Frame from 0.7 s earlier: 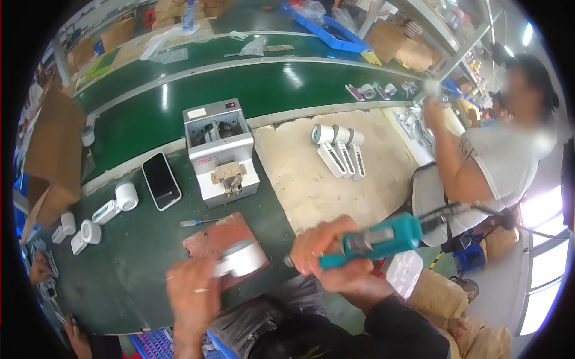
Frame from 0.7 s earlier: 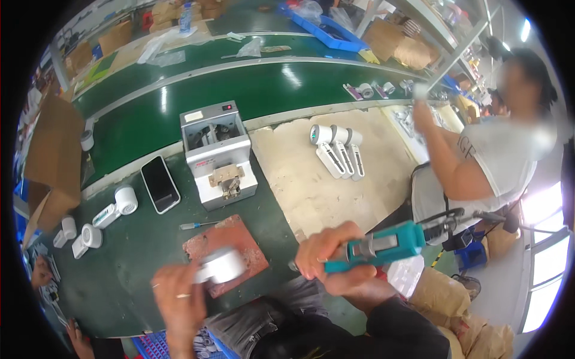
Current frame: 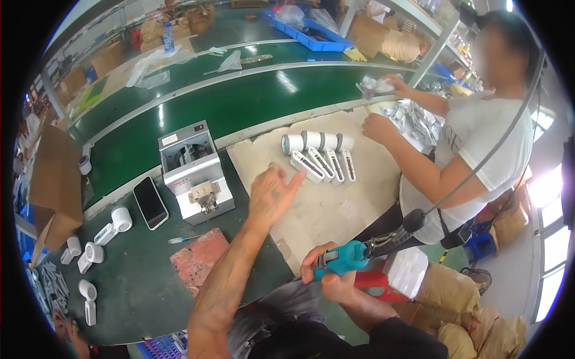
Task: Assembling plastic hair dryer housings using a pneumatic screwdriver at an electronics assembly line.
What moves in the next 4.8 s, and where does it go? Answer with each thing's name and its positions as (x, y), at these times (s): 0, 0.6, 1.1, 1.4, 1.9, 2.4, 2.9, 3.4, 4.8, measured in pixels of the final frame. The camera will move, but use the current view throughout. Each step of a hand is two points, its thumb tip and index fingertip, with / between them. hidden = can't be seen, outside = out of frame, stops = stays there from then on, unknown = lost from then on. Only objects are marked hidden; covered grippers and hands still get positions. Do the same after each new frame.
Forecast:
teal powered screwdriver: (341, 259) (345, 254) (307, 258) (283, 220) (210, 168) (217, 197) (220, 198) (208, 169) (230, 220)
white hair dryer housing: (298, 155) (281, 170) (230, 250) (224, 252) (224, 245) (223, 250) (223, 250) (226, 247) (220, 261)
left hand: (303, 177)/(283, 176) (289, 191)/(277, 183) (229, 272)/(223, 257) (221, 264)/(217, 252) (219, 253)/(216, 242) (218, 253)/(214, 243) (219, 252)/(211, 248) (218, 254)/(216, 244) (216, 263)/(210, 247)
right hand: (329, 285)/(307, 259) (325, 275)/(314, 251) (297, 283)/(278, 257) (282, 238)/(241, 215) (188, 184)/(192, 176) (198, 216)/(199, 207) (199, 220)/(204, 216) (185, 183)/(189, 176) (208, 241)/(207, 234)

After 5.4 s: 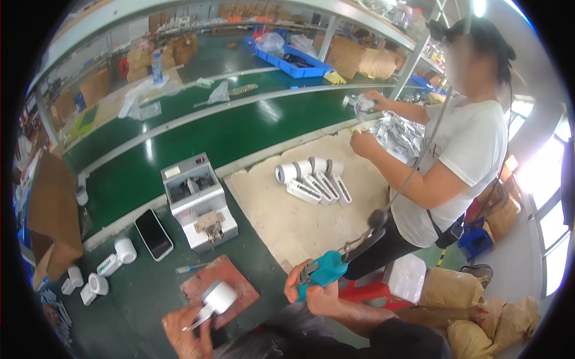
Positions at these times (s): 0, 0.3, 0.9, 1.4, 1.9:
teal powered screwdriver: (323, 271) (294, 274) (279, 272) (281, 269) (348, 243)
white hair dryer housing: (214, 302) (148, 322) (119, 321) (95, 319) (95, 319)
left hand: (205, 322)/(198, 310) (151, 340)/(142, 334) (128, 338)/(120, 332) (100, 326)/(86, 317) (303, 221)/(289, 219)
right hand: (320, 295)/(294, 280) (283, 290)/(272, 278) (264, 284)/(259, 284) (267, 286)/(263, 280) (329, 258)/(322, 246)

